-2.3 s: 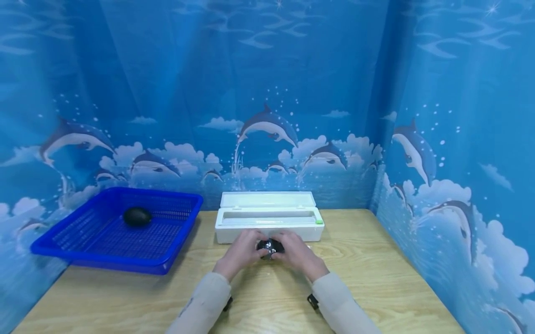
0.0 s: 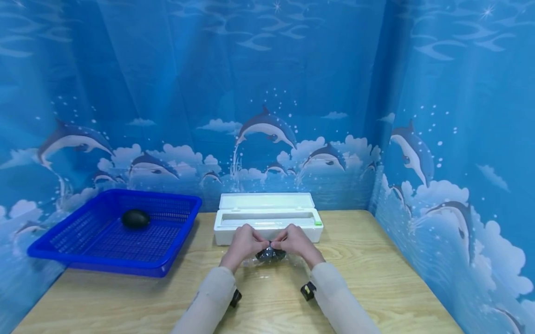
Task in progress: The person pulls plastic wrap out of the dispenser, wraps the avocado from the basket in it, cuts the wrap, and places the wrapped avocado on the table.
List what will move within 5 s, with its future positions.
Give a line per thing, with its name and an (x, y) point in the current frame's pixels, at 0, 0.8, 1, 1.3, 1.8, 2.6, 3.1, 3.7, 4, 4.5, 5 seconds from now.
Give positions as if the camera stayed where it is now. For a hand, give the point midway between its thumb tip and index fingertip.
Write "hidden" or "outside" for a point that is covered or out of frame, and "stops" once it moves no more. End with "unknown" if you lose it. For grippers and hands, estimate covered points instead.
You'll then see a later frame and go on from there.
clear plastic wrap sheet: (272, 253) (271, 254) (271, 254) (271, 254) (275, 255) (278, 255) (278, 252) (277, 252) (290, 252) stops
left hand: (267, 247) (267, 246) (268, 246) (269, 247) (269, 247) (271, 243) (269, 240) (269, 235) (280, 229) (302, 221) (313, 227)
right hand: (271, 247) (271, 247) (270, 248) (271, 248) (283, 240) (315, 223) stops

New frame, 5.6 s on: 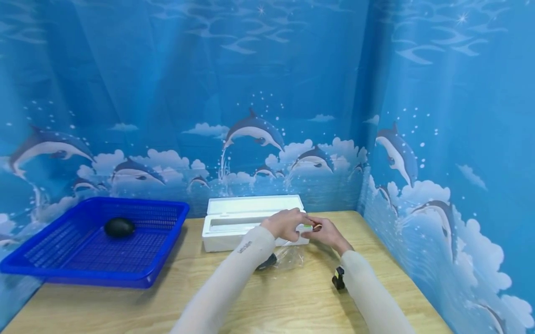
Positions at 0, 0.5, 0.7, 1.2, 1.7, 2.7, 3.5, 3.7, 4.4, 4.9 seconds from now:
green cutter slider: hidden hidden hidden hidden (301, 224) (289, 225) (266, 227) (263, 228) hidden hidden
left hand: (304, 230) (308, 231) (306, 231) (305, 231) (302, 232) (292, 232) (269, 234) (267, 234) (257, 235) (237, 236)

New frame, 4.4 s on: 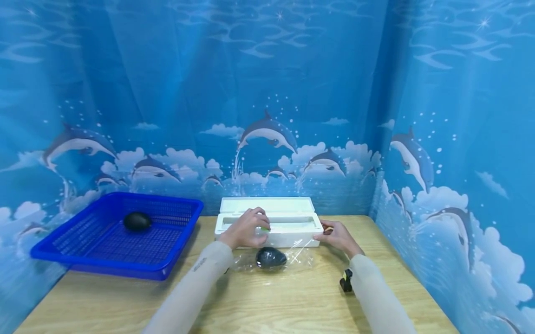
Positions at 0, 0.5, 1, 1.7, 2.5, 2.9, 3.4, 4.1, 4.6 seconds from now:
clear plastic wrap sheet: (273, 256) (273, 256) (273, 256) (273, 256) (276, 256) (276, 256) (281, 265) (280, 266) (274, 266)
left hand: (268, 235) (249, 235) (242, 234) (228, 232) (274, 262) (272, 261) (273, 270) stops
right hand: (316, 229) (316, 228) (316, 228) (316, 228) (316, 229) (316, 229) (316, 231) (306, 241) (277, 269)

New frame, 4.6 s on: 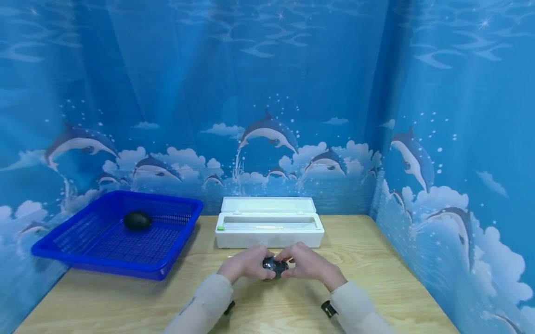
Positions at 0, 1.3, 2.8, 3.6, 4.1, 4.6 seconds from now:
clear plastic wrap sheet: (275, 265) (272, 269) (278, 268) (276, 281) (272, 284) (271, 279)
left hand: (276, 272) (269, 272) (272, 257) (270, 268) (267, 276) (267, 287)

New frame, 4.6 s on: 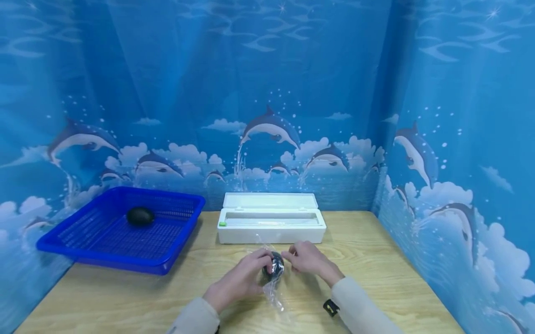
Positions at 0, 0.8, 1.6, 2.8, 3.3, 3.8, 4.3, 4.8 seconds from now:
clear plastic wrap sheet: (273, 275) (273, 273) (271, 264) (269, 264) (270, 265) (269, 268) (270, 270) (271, 263)
left hand: (268, 283) (270, 285) (271, 273) (267, 253) (266, 257) (264, 258) (267, 265) (269, 264)
right hand: (281, 261) (283, 282) (273, 271) (272, 260) (270, 260) (271, 264) (275, 266) (279, 259)

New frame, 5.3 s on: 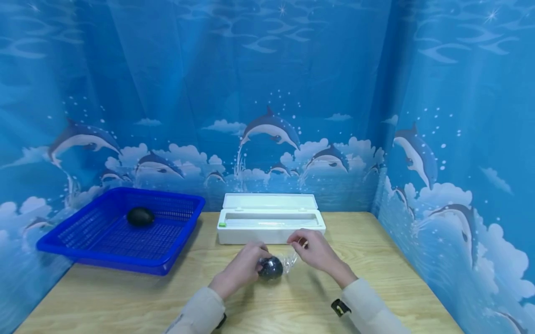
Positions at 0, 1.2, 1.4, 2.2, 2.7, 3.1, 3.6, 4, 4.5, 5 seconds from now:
dark avocado: (270, 268) (268, 267) (269, 267) (269, 267) (269, 267) (270, 268) (272, 258) (271, 255) (273, 261) (270, 267)
clear plastic wrap sheet: (277, 265) (273, 272) (272, 271) (269, 267) (269, 267) (270, 268) (273, 258) (272, 254) (274, 261) (270, 267)
left hand: (265, 266) (273, 278) (271, 274) (266, 267) (266, 264) stops
right hand: (290, 245) (278, 271) (279, 274) (272, 262) (274, 256) (275, 258) (272, 258) (271, 253) (273, 264) (269, 258)

